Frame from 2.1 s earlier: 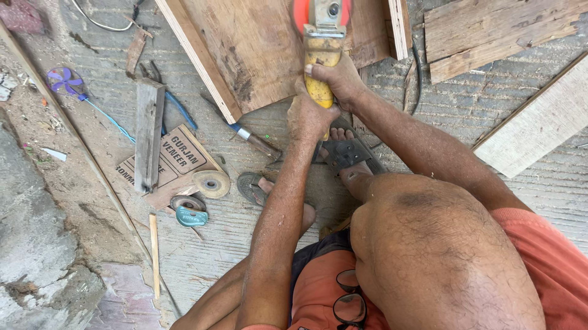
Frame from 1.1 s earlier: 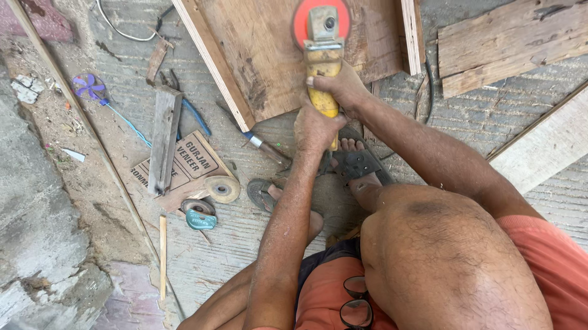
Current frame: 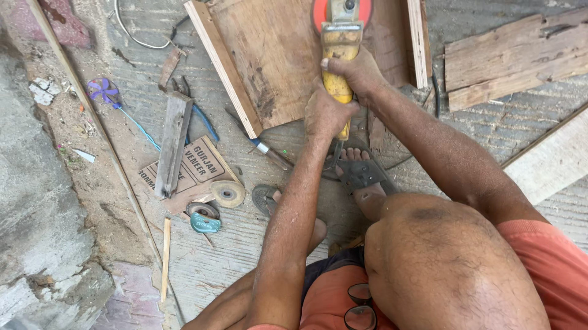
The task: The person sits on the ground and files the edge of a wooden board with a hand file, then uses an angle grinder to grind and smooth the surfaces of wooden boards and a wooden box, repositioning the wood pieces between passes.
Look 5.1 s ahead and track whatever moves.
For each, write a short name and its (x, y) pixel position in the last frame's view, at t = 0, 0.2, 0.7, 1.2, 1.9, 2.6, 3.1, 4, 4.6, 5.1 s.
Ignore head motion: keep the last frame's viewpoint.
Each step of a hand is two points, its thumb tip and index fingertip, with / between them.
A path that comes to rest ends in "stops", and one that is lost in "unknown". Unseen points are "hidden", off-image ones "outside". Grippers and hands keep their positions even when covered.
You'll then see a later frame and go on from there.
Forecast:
yellow angle grinder with orange disc: (340, 53) (331, 29) (351, 42) (297, 109) (296, 137) (296, 142) (294, 147) (289, 142) (288, 141) (293, 133)
left hand: (358, 106)/(323, 82) (352, 79)/(314, 54) (359, 98)/(324, 74) (332, 146)/(293, 134) (326, 182)/(295, 166) (326, 185)/(289, 171) (323, 189)/(287, 176) (318, 185)/(284, 170) (316, 184)/(282, 170) (314, 179)/(280, 161)
right hand: (326, 65)/(328, 56) (317, 35)/(319, 26) (331, 56)/(332, 47) (289, 128)/(289, 110) (296, 153)/(285, 144) (295, 152)/(286, 148) (292, 157)/(283, 153) (292, 164)/(286, 151) (292, 164)/(285, 149) (295, 155)/(286, 145)

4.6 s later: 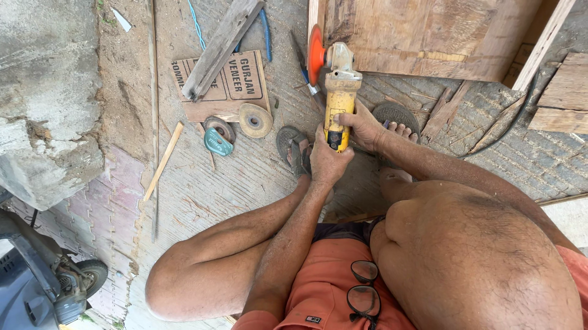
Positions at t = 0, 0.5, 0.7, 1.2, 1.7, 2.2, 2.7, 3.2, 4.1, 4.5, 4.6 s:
yellow angle grinder with orange disc: (341, 94) (352, 88) (361, 91) (346, 94) (356, 80) (355, 82) (353, 85) (356, 86) (353, 84) stops
left hand: (350, 150)/(321, 122) (349, 144)/(324, 112) (353, 145)/(330, 112) (348, 148)/(322, 117) (358, 137)/(329, 106) (357, 138)/(329, 107) (356, 141)/(327, 110) stops
right hand: (336, 119)/(333, 102) (346, 110)/(338, 98) (351, 110)/(342, 102) (338, 107)/(332, 106) (345, 95)/(342, 93) (342, 96)/(340, 95) (341, 101)/(338, 97) (350, 96)/(344, 97) (349, 90)/(342, 93) stops

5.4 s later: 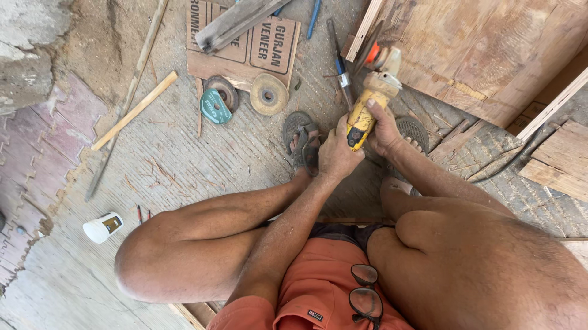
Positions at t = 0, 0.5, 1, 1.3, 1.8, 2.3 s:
yellow angle grinder with orange disc: (374, 95) (377, 92) (454, 90) (480, 88) (481, 103) (398, 86)
left hand: (360, 150)/(343, 113) (361, 151)/(346, 110) (411, 160)/(402, 106) (407, 165)/(411, 118) (405, 169)/(411, 126) (376, 134)/(392, 111)
right hand: (371, 101)/(361, 101) (370, 106)/(364, 98) (449, 106)/(430, 84) (485, 96)/(457, 80) (487, 108)/(462, 87) (394, 109)/(371, 89)

